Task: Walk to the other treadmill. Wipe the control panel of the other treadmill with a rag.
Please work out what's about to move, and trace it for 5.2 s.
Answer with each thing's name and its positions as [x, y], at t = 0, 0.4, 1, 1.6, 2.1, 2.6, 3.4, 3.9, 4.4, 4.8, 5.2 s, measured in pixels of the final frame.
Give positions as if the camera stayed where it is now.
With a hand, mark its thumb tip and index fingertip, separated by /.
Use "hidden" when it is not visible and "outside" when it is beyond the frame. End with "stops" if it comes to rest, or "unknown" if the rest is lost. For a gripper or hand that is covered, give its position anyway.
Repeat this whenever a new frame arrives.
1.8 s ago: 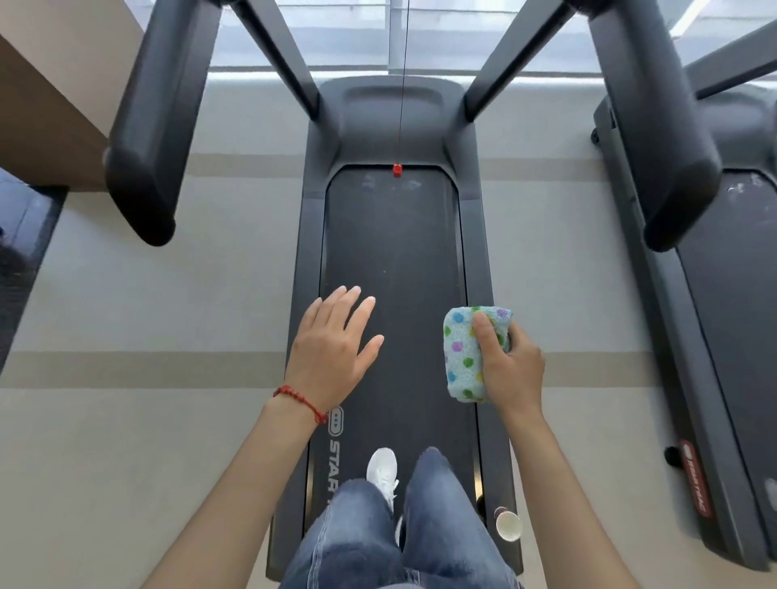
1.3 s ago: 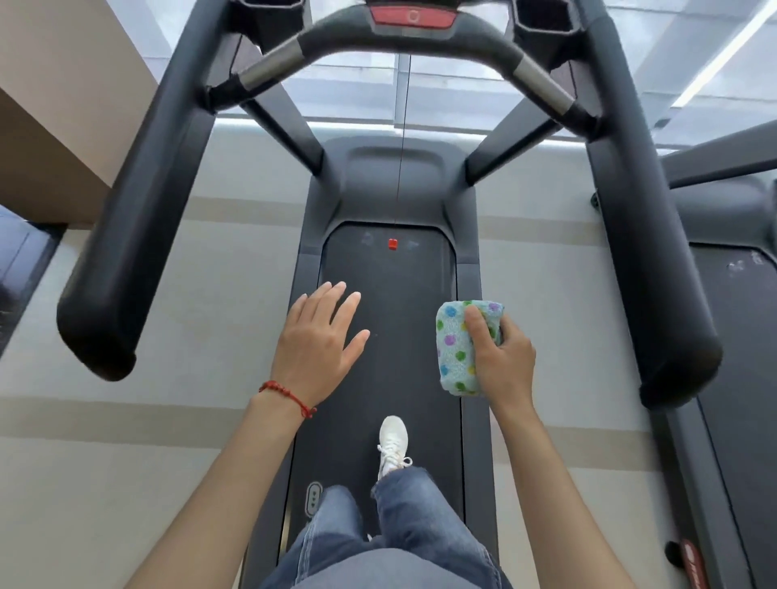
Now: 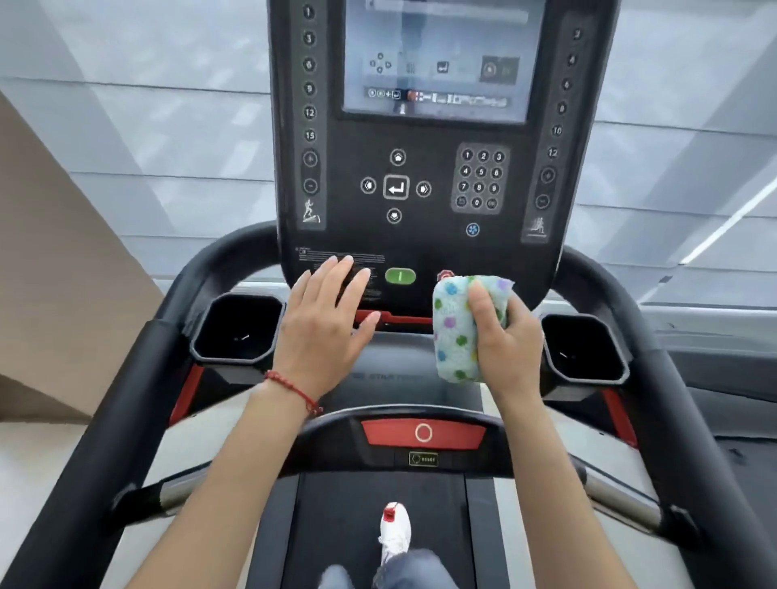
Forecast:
polka-dot rag: [465, 327] [476, 209] [532, 69] [379, 45] [443, 57] [501, 29] [397, 7] [544, 21] [335, 13] outside [296, 110]
left hand: [369, 305]/[356, 271] [374, 210]/[360, 180] [343, 173]/[335, 142] [349, 177]/[338, 142] [348, 177]/[339, 140] [349, 178]/[339, 142] [349, 179]/[341, 144] [349, 181]/[340, 142] [328, 188]/[319, 151] [326, 202]/[320, 164] [328, 216]/[319, 182]
right hand: [473, 284]/[478, 318] [483, 169]/[489, 201] [550, 23]/[548, 61] [362, 18]/[391, 47] [441, 15]/[461, 53] outside/[525, 15] outside/[421, 5] outside/[576, 9] outside/[357, 3] outside [273, 85]/[309, 95]

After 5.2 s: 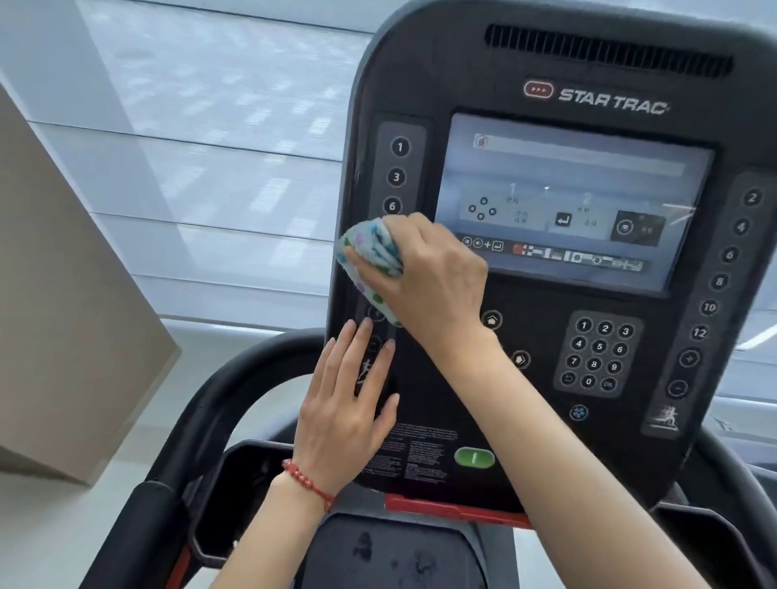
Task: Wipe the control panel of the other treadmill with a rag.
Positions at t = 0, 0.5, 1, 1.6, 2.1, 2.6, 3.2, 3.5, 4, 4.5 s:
polka-dot rag: [371, 265] [517, 306] [556, 331] [530, 360] [495, 388] [577, 422] [530, 436] [679, 458] [622, 385] [688, 345]
left hand: [390, 378]/[384, 336] [378, 374]/[373, 333] [376, 368]/[373, 327] [368, 372]/[371, 332] [378, 385]/[385, 346] [381, 394]/[385, 354] [458, 417]/[464, 374] [471, 411]/[477, 368] [498, 407]/[499, 362] [525, 376]/[527, 329]
right hand: [349, 240]/[387, 242] [530, 268]/[544, 288] [568, 297]/[575, 323] [549, 329]/[555, 355] [508, 361]/[517, 381] [606, 400]/[608, 423] [546, 408]/[556, 413] [709, 438]/[706, 452] [639, 356]/[643, 376] [717, 312]/[710, 340]

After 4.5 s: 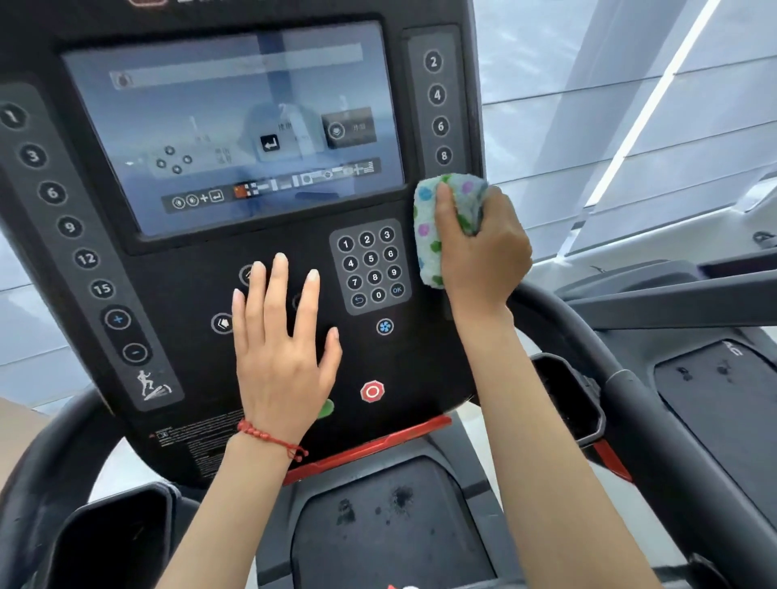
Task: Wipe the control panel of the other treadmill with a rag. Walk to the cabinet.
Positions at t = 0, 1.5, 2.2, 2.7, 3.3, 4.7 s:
polka-dot rag: [442, 226] [452, 304] [530, 471] outside hidden hidden
left hand: [323, 314]/[303, 269] [328, 354]/[311, 305] [422, 451]/[418, 396] outside/[660, 543] outside unknown
right hand: [443, 185]/[461, 213] [453, 267]/[468, 290] [547, 427]/[545, 451] outside unknown

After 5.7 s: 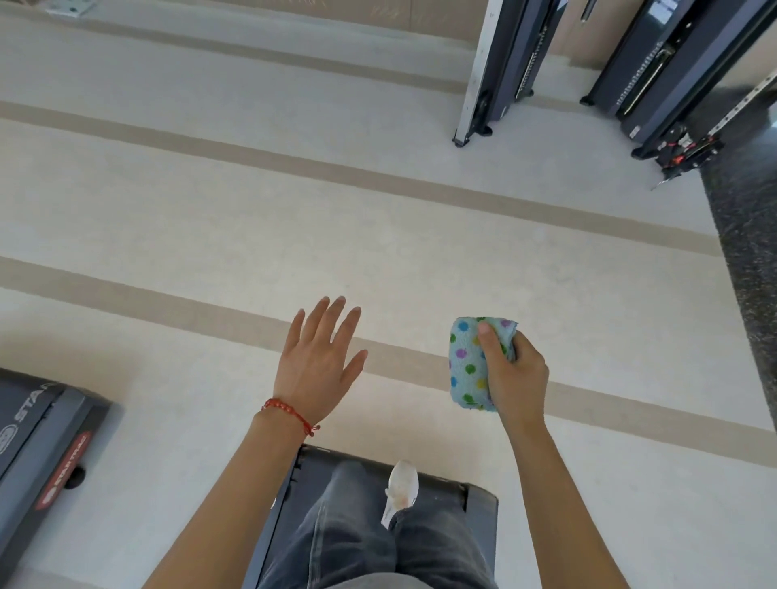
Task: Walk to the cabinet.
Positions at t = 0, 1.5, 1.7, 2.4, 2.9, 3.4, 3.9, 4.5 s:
polka-dot rag: [478, 362] [279, 129] [221, 129] [24, 100] outside outside outside outside
left hand: [360, 346]/[348, 315] [235, 154]/[222, 157] [183, 158]/[170, 165] outside outside outside outside outside
right hand: [486, 324]/[489, 351] [267, 109]/[275, 119] [206, 114]/[218, 121] [3, 88]/[15, 93] outside outside outside outside

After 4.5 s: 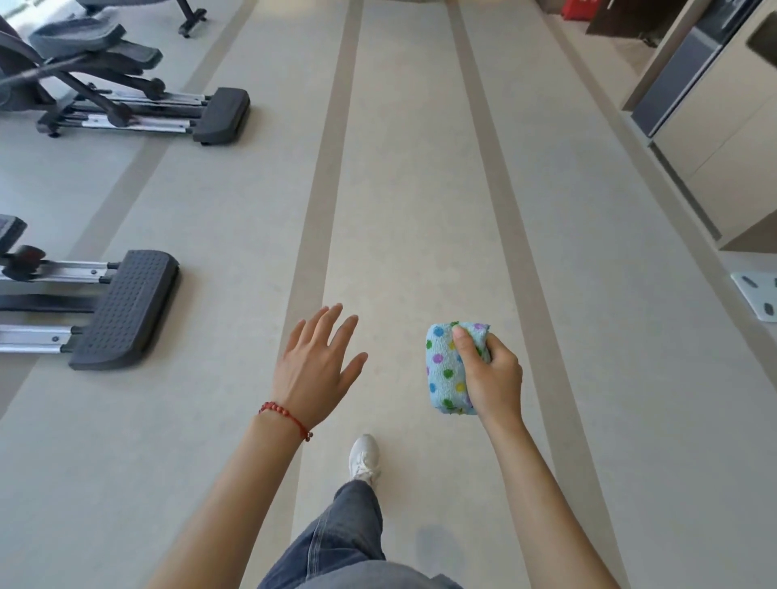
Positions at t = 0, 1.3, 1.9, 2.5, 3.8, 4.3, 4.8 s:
polka-dot rag: [454, 367] [450, 55] [465, 10] outside outside outside outside
left hand: [360, 349]/[345, 326] [415, 41]/[407, 45] [440, 1]/[434, 7] outside outside outside outside
right hand: [458, 325]/[460, 350] [453, 39]/[452, 50] outside/[468, 5] outside outside outside outside

